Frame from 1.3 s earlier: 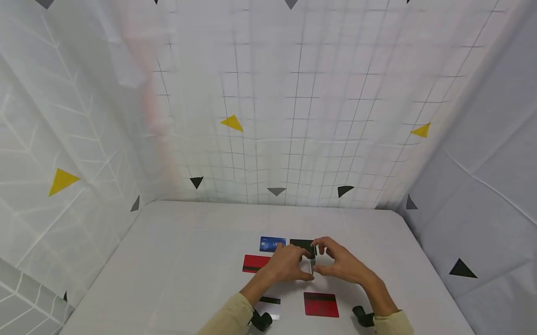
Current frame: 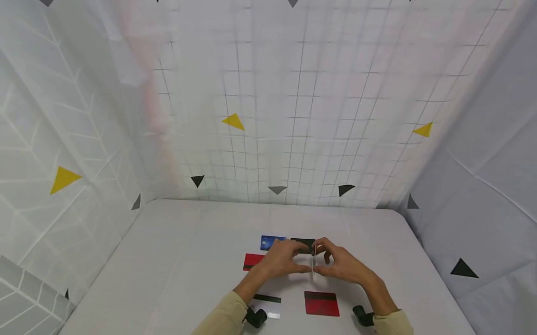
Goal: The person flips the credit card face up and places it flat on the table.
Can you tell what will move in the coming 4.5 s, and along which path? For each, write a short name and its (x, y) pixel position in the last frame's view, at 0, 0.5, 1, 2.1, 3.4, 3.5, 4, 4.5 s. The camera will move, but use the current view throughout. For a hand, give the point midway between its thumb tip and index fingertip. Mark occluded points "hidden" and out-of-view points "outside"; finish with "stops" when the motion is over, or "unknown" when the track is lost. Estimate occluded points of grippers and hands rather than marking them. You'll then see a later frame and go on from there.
left hand: (317, 261) (316, 259) (313, 258) (305, 266) (304, 267) (304, 267) (296, 262) (278, 259)
right hand: (318, 258) (316, 260) (315, 262) (321, 268) (320, 269) (319, 268) (310, 262) (294, 261)

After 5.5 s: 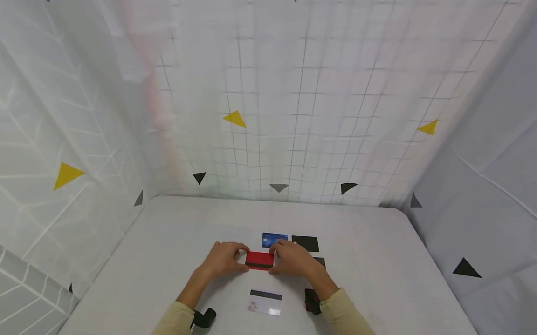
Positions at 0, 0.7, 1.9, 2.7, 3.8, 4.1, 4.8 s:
left hand: (254, 260) (255, 262) (255, 262) (257, 259) (263, 262) (267, 263) (271, 262)
right hand: (275, 264) (276, 264) (276, 266) (276, 259) (273, 252) stops

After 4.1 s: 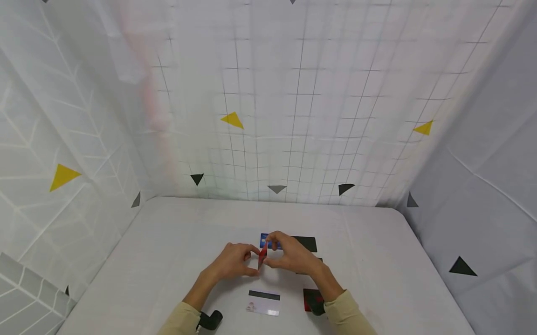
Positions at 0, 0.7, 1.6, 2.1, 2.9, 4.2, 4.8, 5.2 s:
right hand: (270, 252) (271, 255) (270, 254) (271, 253) (271, 260) (280, 267) stops

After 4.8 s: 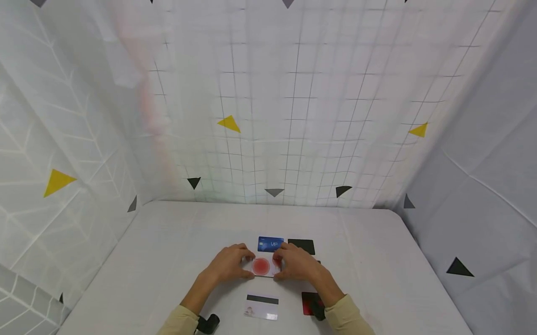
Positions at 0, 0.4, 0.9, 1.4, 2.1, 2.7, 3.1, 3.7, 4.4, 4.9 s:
left hand: (260, 268) (260, 268) (260, 268) (256, 274) (256, 301) (256, 304) (256, 306) stops
right hand: (279, 272) (279, 271) (278, 272) (282, 277) (279, 305) (278, 312) stops

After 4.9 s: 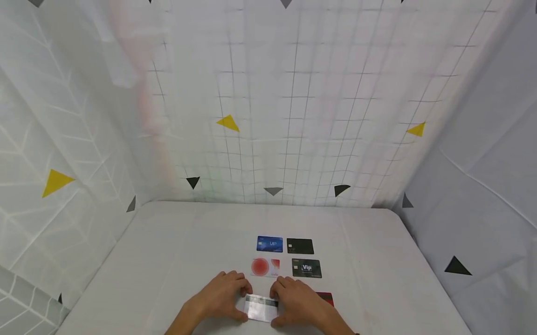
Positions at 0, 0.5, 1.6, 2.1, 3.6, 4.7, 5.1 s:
pale pink-white card with magnetic stripe: (261, 308) (263, 306) (261, 295) (260, 293) (261, 299) (262, 305) (262, 305)
left hand: (256, 308) (258, 306) (262, 301) (267, 298) (259, 301) (256, 308) (257, 306)
right hand: (277, 313) (276, 311) (268, 293) (264, 290) (269, 305) (274, 309) (275, 308)

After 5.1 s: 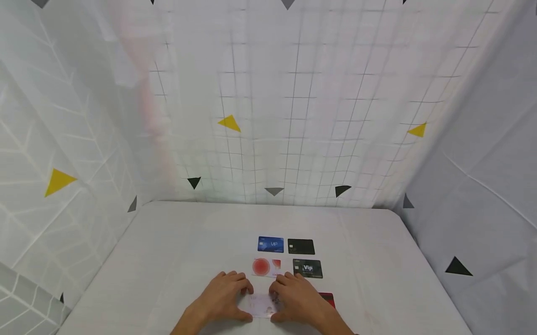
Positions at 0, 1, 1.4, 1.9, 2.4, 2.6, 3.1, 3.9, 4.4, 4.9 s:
pale pink-white card with magnetic stripe: (263, 305) (251, 296) stops
dark red credit card: (328, 299) (328, 299) (314, 301) (314, 302) (313, 301) (314, 299) (315, 292) (314, 292) (316, 292) (320, 292)
left hand: (258, 307) (306, 301) (310, 302) (311, 304) (312, 304) (314, 301) (312, 294) (320, 301) (319, 298) (321, 294)
right hand: (276, 309) (331, 305) (332, 306) (333, 306) (332, 306) (331, 305) (330, 296) (321, 291) stops

